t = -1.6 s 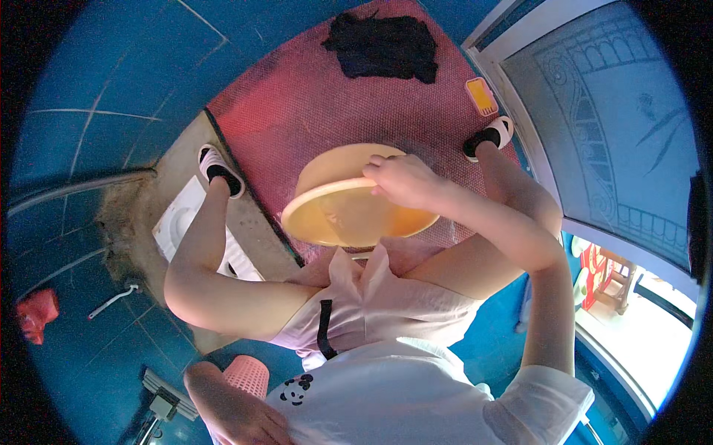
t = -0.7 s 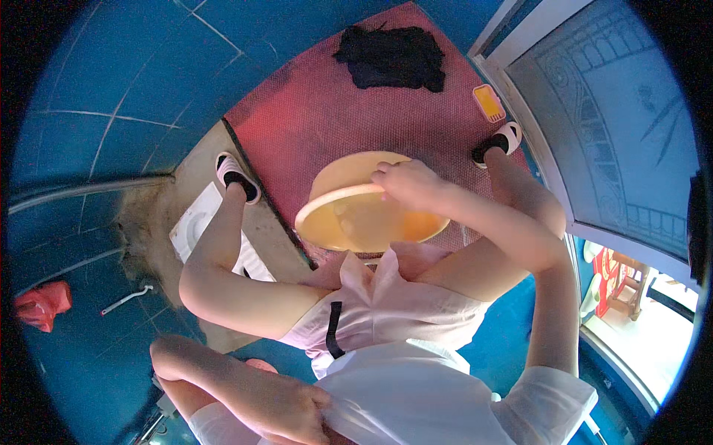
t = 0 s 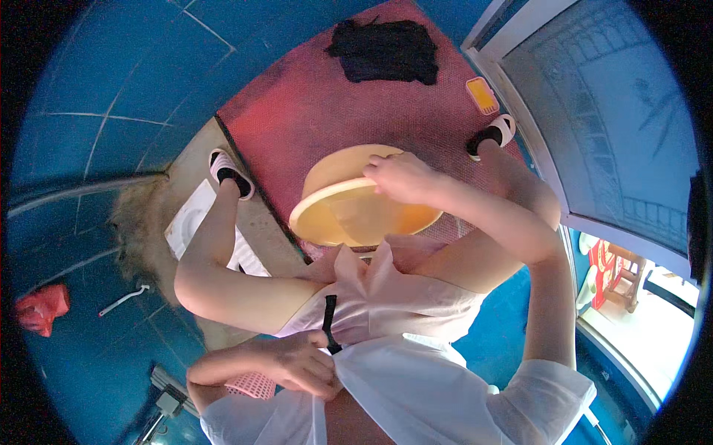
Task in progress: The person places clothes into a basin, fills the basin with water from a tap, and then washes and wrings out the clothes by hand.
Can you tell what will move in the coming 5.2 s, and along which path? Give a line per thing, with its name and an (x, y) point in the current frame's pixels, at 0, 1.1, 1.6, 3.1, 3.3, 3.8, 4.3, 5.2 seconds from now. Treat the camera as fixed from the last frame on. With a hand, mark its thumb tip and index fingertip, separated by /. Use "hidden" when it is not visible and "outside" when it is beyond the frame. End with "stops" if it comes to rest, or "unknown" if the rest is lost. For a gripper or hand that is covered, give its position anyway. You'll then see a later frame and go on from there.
yellow plastic basin: (362, 200) (358, 187) (361, 200) (289, 115) (299, 122) (301, 124) (312, 113) (330, 106)
large black garment: (388, 52) (388, 52) (388, 52) (388, 52) (388, 52) (385, 56) (410, 12) (299, 82)
left hand: (305, 402)/(327, 402) (261, 429)/(279, 424) (316, 236)/(345, 218) (256, 157)/(246, 152) (275, 177)/(264, 167) (285, 189)/(277, 183) (294, 173)/(286, 166) (310, 159)/(304, 152)
right hand: (378, 189)/(376, 177) (386, 221)/(383, 214) (391, 236)/(392, 232) (441, 99)/(454, 60) (407, 105)/(398, 60) (383, 77)/(368, 59) (422, 17)/(418, 2) (340, 66)/(333, 58)

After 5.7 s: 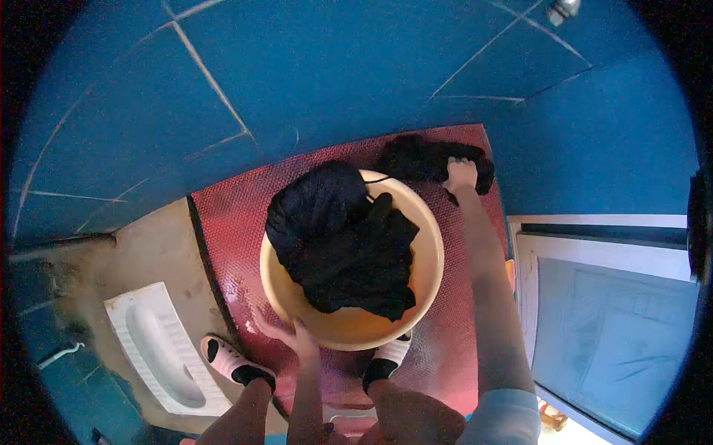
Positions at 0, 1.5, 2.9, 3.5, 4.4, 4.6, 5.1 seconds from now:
yellow plastic basin: (352, 261) (352, 261) (397, 213) (403, 213) (412, 227) stops
small black garment: (435, 162) (415, 234) hidden hidden hidden hidden hidden
left hand: (286, 315)/(270, 304) (304, 348)/(321, 315) (337, 267)/(380, 239) (407, 308)/(422, 298) (405, 309)/(409, 302) stops
right hand: (446, 185)/(455, 155) (421, 216)/(428, 210) (599, 2)/outside unknown

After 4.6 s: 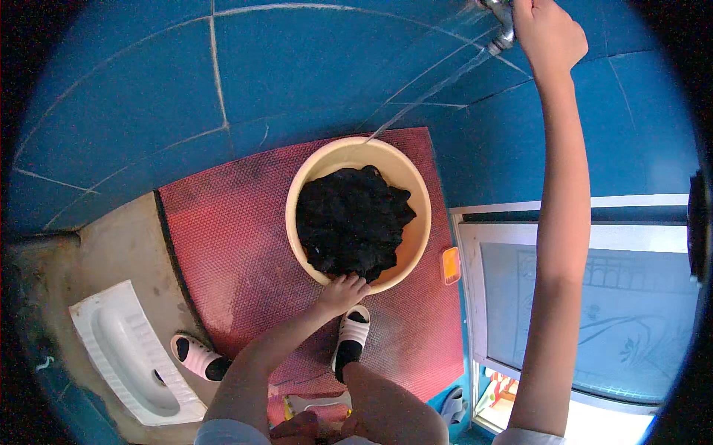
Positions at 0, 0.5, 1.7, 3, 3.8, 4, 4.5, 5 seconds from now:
left hand: (361, 294)/(363, 287) (363, 294)/(364, 287) (242, 366)/(247, 357) (214, 378)/(210, 363) (213, 371)/(208, 353) (217, 368)/(213, 351) (215, 374)/(210, 356) (219, 375)/(215, 359)
right hand: outside/(529, 7) outside/(533, 8) (400, 398)/(410, 392) (376, 266)/(372, 267) (441, 400)/(434, 384) (433, 405)/(424, 392) (432, 406)/(420, 392) (439, 404)/(428, 395)

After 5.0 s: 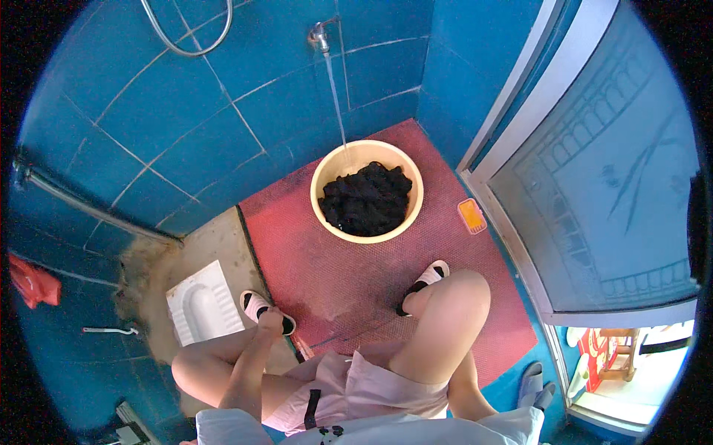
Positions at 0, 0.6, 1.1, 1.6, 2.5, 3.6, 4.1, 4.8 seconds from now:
left hand: (273, 333)/(273, 321) (277, 323)/(277, 318) (271, 322)/(270, 318) (279, 319)/(277, 313) (273, 323)/(271, 318) (273, 321)/(271, 315) (271, 320)/(269, 313) (278, 324)/(276, 318)

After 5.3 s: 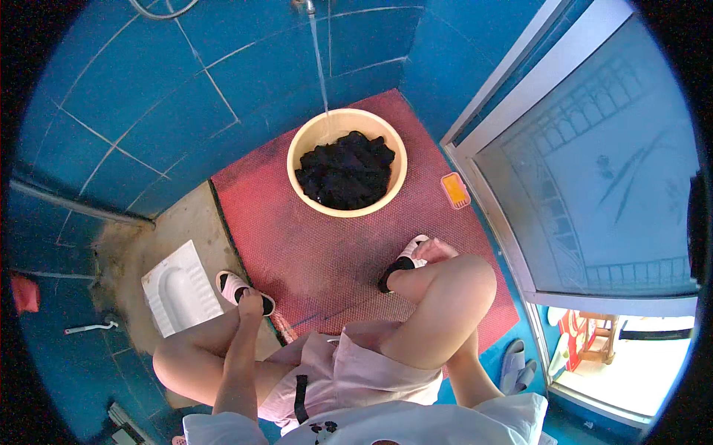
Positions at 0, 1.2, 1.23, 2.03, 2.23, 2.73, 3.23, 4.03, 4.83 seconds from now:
left hand: (257, 302)/(254, 295) (191, 302)/(189, 300) (188, 296)/(185, 296) (199, 298)/(198, 289) (192, 290)/(188, 284) (203, 282)/(200, 278) stops
right hand: (460, 310)/(453, 297) (439, 273)/(438, 276) (439, 277)/(439, 277) (435, 292)/(432, 286) (432, 293)/(431, 288) (432, 293)/(434, 284) (433, 291)/(434, 284) (437, 288)/(436, 285) (429, 288)/(429, 283)

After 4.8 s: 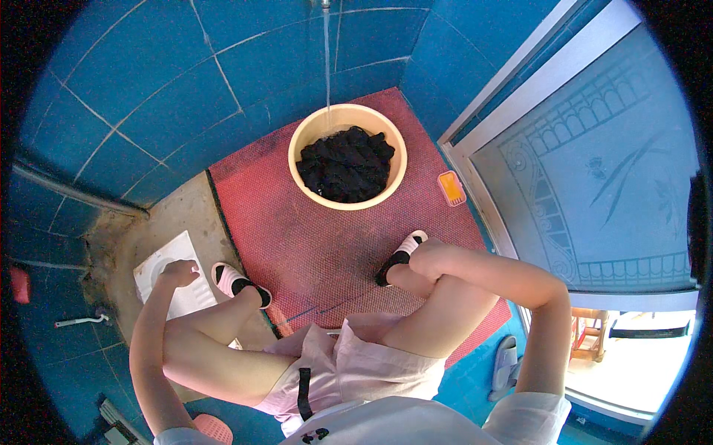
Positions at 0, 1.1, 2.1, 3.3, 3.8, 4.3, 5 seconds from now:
left hand: (197, 277)/(195, 271) (200, 276)/(197, 270) (201, 276)/(199, 269) (216, 287)/(212, 286) (264, 298)/(252, 299) (249, 286)/(234, 287) (256, 284)/(246, 289)
right hand: (430, 280)/(430, 276) (427, 276)/(427, 273) (433, 279)/(427, 273) (409, 256)/(409, 252) (404, 257)/(404, 250) stops

